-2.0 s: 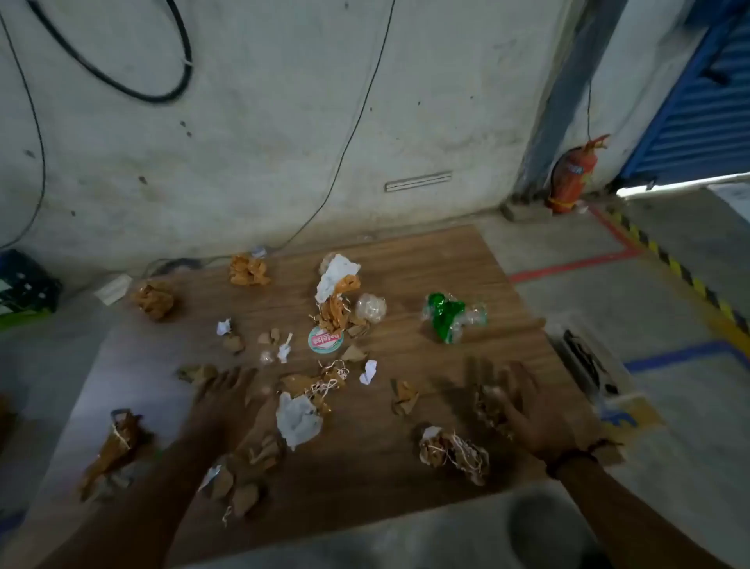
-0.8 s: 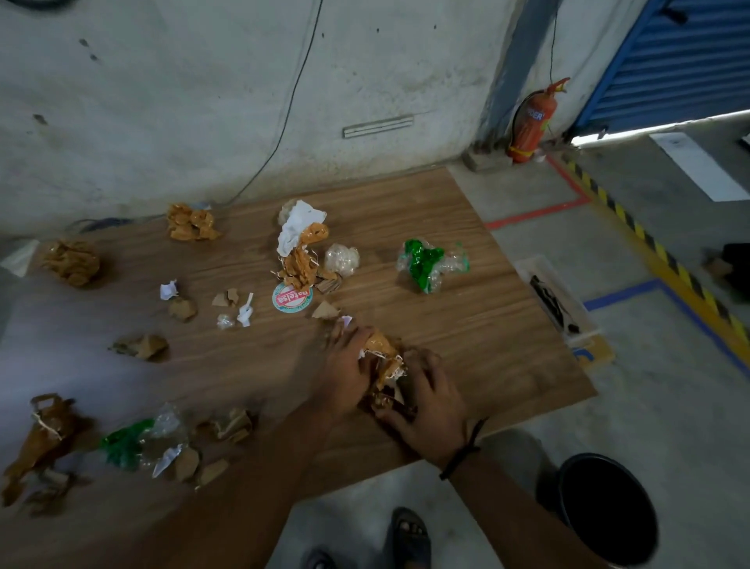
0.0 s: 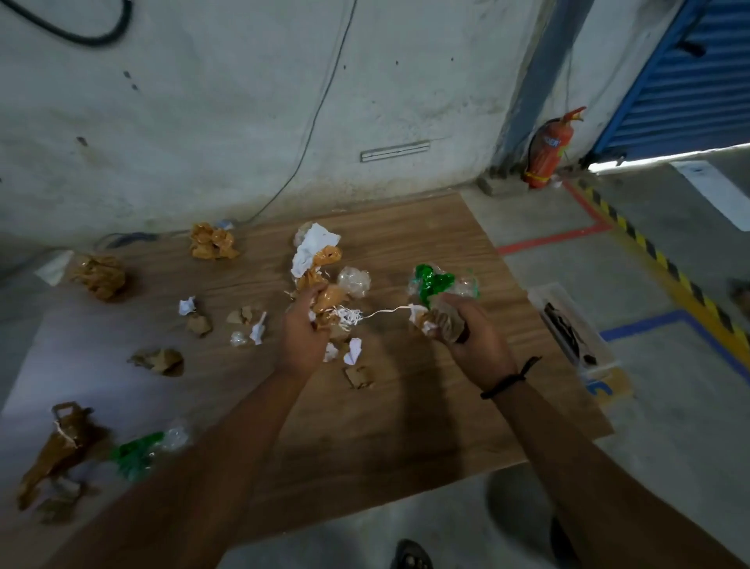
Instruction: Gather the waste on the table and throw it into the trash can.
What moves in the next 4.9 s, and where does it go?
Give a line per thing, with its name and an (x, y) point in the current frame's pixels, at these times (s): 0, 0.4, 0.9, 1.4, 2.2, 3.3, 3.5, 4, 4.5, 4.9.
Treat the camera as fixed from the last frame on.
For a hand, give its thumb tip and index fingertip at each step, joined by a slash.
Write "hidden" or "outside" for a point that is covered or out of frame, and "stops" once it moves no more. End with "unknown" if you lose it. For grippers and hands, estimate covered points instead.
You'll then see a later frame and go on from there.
green and clear plastic wrapper: (436, 283) (436, 283) (436, 283) (436, 283) (427, 283) (290, 298) (275, 321) (288, 318) stops
clear plastic ball: (354, 282) (354, 282) (354, 282) (354, 282) (354, 282) (249, 312) hidden hidden hidden hidden
white tissue with tape and string: (333, 309) (246, 329) (208, 354) (171, 379) stops
brown wad tangled with string: (434, 321) (282, 321) (266, 357) (267, 386) (268, 428) stops
left hand: (327, 325)/(324, 284) (246, 330)/(233, 313) (240, 345)/(242, 332) (317, 320)/(326, 294) (414, 318)/(396, 281) (251, 318)/(239, 295) (250, 335)/(245, 322) (249, 278)/(252, 274) (334, 281)/(321, 246) (303, 265)/(300, 243)
right hand: (435, 330)/(439, 298) (273, 334)/(284, 298) (265, 348)/(274, 310) (328, 292)/(322, 297) (411, 302)/(414, 253) (283, 313)/(275, 287) (272, 331)/(271, 303) (313, 252)/(319, 242) (364, 304)/(357, 290) (354, 262)/(346, 260)

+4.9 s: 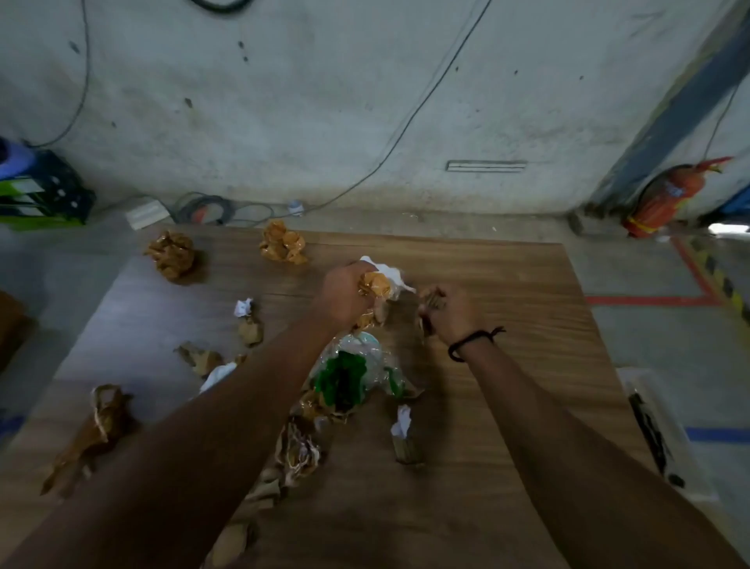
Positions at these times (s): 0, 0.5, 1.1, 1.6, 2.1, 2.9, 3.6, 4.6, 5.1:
green and clear plastic wrapper: (346, 377) (346, 377) (346, 377) (346, 377) (346, 377) (346, 377) (282, 304) (313, 305) (313, 305)
crumpled brown tape ball: (171, 255) (171, 255) (171, 255) (171, 255) (171, 255) (171, 255) (171, 255) (192, 251) (288, 275)
crumpled brown tape wad: (282, 243) (282, 243) (282, 243) (282, 243) (282, 243) (282, 243) (282, 243) (246, 245) (323, 278)
long brown tape scrap with string: (94, 429) (94, 429) (94, 429) (94, 429) (101, 433) (281, 332) (264, 347) stops
white paper with brown tape: (381, 280) (311, 336) (308, 378) (312, 388) stops
left hand: (373, 302)/(376, 276) (297, 372)/(299, 319) (308, 407)/(303, 343) (122, 404)/(118, 370) (89, 465)/(60, 428) (273, 347)/(290, 317) (242, 338)/(249, 309) (196, 267)/(198, 245) (292, 295)/(291, 246)
right hand: (430, 310)/(422, 307) (340, 309)/(320, 305) (322, 371)/(317, 354) (162, 388)/(152, 348) (100, 461)/(82, 406) (286, 341)/(299, 309) (266, 306)/(280, 289) (262, 260)/(264, 246) (353, 293)/(351, 267)

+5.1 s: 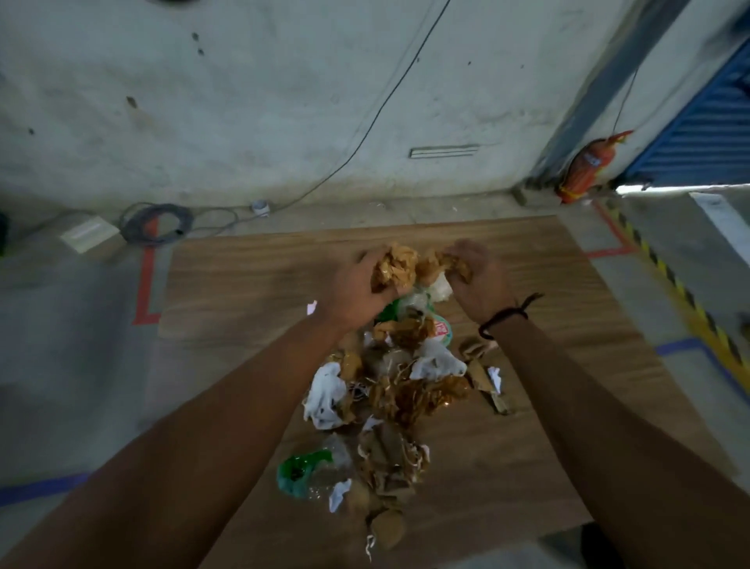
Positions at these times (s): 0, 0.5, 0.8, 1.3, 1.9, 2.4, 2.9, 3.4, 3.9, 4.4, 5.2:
green and clear plastic wrapper: (391, 311) (391, 311) (391, 311) (393, 301) (412, 336) (379, 297) stops
green and clear plastic wrapper: (307, 469) (307, 469) (307, 469) (307, 469) (307, 469) (335, 457) (365, 444) (359, 428) (363, 395) (370, 404) (392, 394)
crumpled brown tape ball: (397, 269) (435, 330) (429, 325) (429, 325) (436, 374) (409, 309) stops
crumpled brown tape wad: (443, 266) (464, 304) (478, 328) (478, 328) hidden hidden (517, 397) (508, 386) (500, 378) (494, 370) hidden
white paper with brown tape: (436, 363) (436, 363) (436, 363) (436, 363) (436, 363) (436, 363) (436, 363) (458, 420) (486, 390) (486, 390) (449, 403)
white tissue with tape and string: (327, 394) (327, 394) (327, 394) (327, 394) (358, 395) (394, 395) (477, 439) stops
small white paper ball: (312, 307) (312, 307) (312, 307) (343, 318) (408, 340) (476, 390) stops
bundle of tape, string and cardboard scraps: (410, 401) (410, 401) (410, 401) (410, 401) (410, 401) (426, 448) (445, 449) (410, 435) (419, 399) (430, 393) (424, 429)
left hand: (405, 286)/(386, 243) (423, 342)/(426, 304) (345, 305)/(346, 287) (391, 276)/(383, 283) (400, 320)/(392, 310) (367, 390)/(352, 369) (395, 429)/(371, 384) (414, 509)/(386, 419) (409, 453)/(377, 387) (406, 411)/(364, 378) (418, 392)/(387, 368)
right hand: (452, 277)/(443, 255) (442, 347)/(434, 310) (463, 281)/(457, 265) (403, 273)/(398, 274) (444, 313)/(433, 302) (469, 365)/(462, 330) (495, 402)/(479, 348) (443, 488)/(445, 387) (469, 389)/(459, 334) (483, 386)/(499, 343) (416, 394)/(427, 359)

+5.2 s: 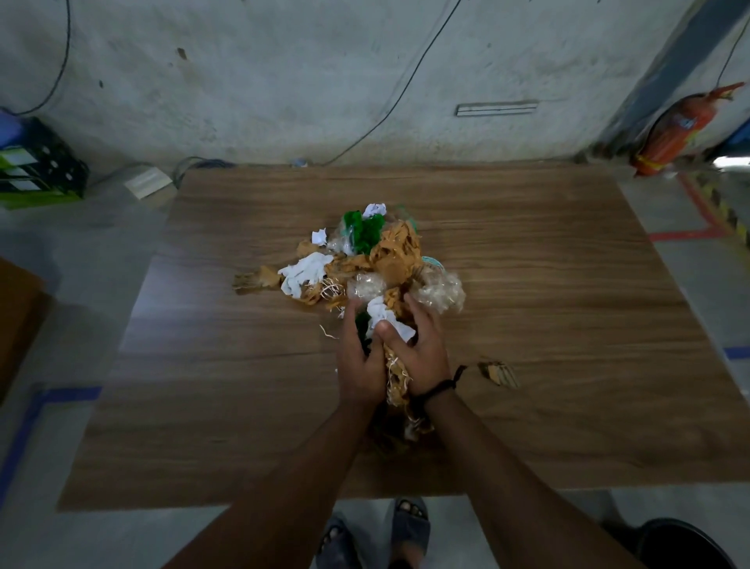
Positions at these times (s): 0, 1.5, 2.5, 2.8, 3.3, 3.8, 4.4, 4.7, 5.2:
green and clear plastic wrapper: (363, 327) (378, 295) (385, 253) (375, 295) (390, 285) (415, 267) (463, 118) (523, 130) outside
crumpled brown tape ball: (396, 250) (396, 250) (396, 250) (396, 250) (405, 240) (414, 212) (453, 51) (514, 59) outside
white paper with brown tape: (388, 318) (390, 260) (416, 217) (462, 230) (453, 251) (480, 228) (632, 39) (727, 73) outside
bundle of tape, string and cardboard scraps: (396, 370) (428, 316) (442, 286) (465, 284) (440, 292) (462, 273) (548, 142) (630, 167) outside
left hand: (380, 320)/(359, 298) (396, 270)/(386, 260) (406, 240)/(389, 227) (346, 251)/(326, 244) (402, 259)/(386, 249) (436, 239)/(419, 226) (497, 83)/(469, 77) (570, 95)/(540, 78) outside
right hand: (377, 322)/(404, 294) (403, 272)/(402, 258) (419, 242)/(421, 226) (453, 246)/(458, 233) (424, 255)/(425, 249) (444, 236)/(437, 236) (520, 76)/(500, 76) (576, 95)/(546, 105) outside

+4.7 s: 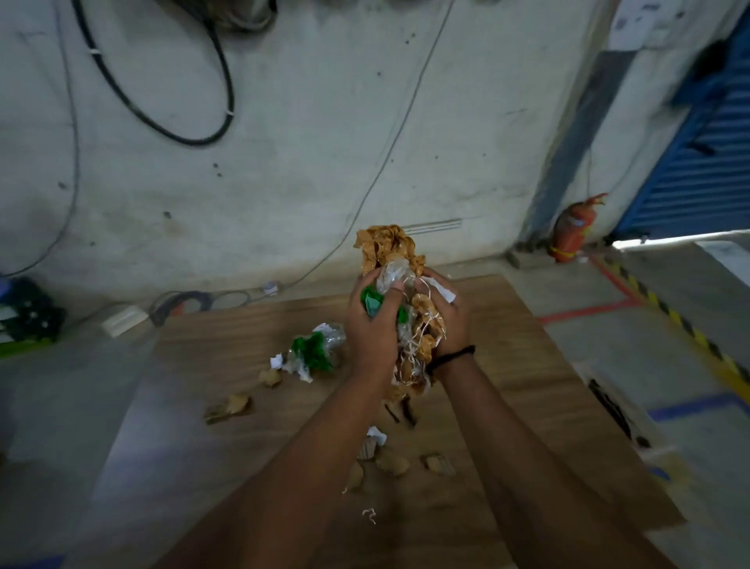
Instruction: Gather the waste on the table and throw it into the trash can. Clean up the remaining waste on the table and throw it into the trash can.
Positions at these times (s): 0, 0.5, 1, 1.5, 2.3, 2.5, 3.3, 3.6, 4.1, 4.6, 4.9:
green and clear plastic wrapper: (380, 303) (581, 408) outside outside outside outside hidden hidden hidden hidden hidden
crumpled brown tape ball: (387, 246) (621, 343) outside outside hidden hidden hidden hidden hidden hidden hidden
white paper with brown tape: (439, 290) (694, 441) outside outside hidden hidden hidden hidden hidden hidden hidden
bundle of tape, string and cardboard scraps: (420, 328) (627, 459) outside outside outside outside outside stops
left hand: (403, 280)/(391, 267) (637, 405)/(615, 377) outside outside outside outside outside outside outside (743, 527)/(733, 512) (508, 461)/(513, 434)
right hand: (410, 277)/(404, 276) (651, 406)/(639, 400) outside outside outside outside outside outside outside outside (701, 484)/(610, 433)

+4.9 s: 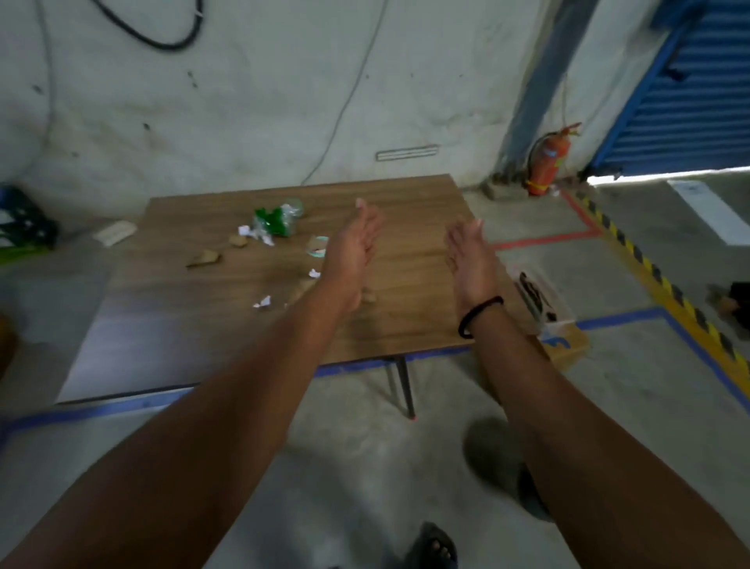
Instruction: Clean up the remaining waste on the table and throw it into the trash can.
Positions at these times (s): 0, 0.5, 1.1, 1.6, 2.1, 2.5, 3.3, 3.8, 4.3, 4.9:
green and clear plastic wrapper: (275, 219) (275, 219) (275, 219) (275, 219) (275, 219) (275, 219) (275, 219) (268, 254) (259, 261) (262, 266)
round printed sticker: (319, 246) (319, 246) (319, 246) (319, 246) (319, 246) (319, 246) (308, 237) (304, 231) stops
small white paper ball: (244, 230) (244, 230) (244, 230) (244, 230) (244, 230) (235, 220) (200, 194) (200, 194) (200, 194) (216, 204)
small cardboard piece: (238, 242) (238, 242) (238, 242) (238, 242) (238, 242) (236, 235) (213, 218) (192, 203) (192, 203) hidden
left hand: (363, 205)/(381, 210) (231, 297)/(224, 292) (260, 277)/(251, 262) (195, 240)/(193, 237) (221, 244)/(229, 242) (225, 215)/(229, 217) (222, 243)/(226, 240) (235, 251)/(233, 248) (229, 244)/(234, 242) (233, 233)/(248, 239)
right hand: (473, 212)/(453, 219) (341, 268)/(356, 256) (278, 278)/(292, 272) (295, 272)/(304, 262) (252, 240)/(272, 238) (279, 187)/(286, 200) (301, 209)/(304, 216) (275, 238)/(274, 232) (259, 242)/(265, 242) (266, 236)/(270, 241)

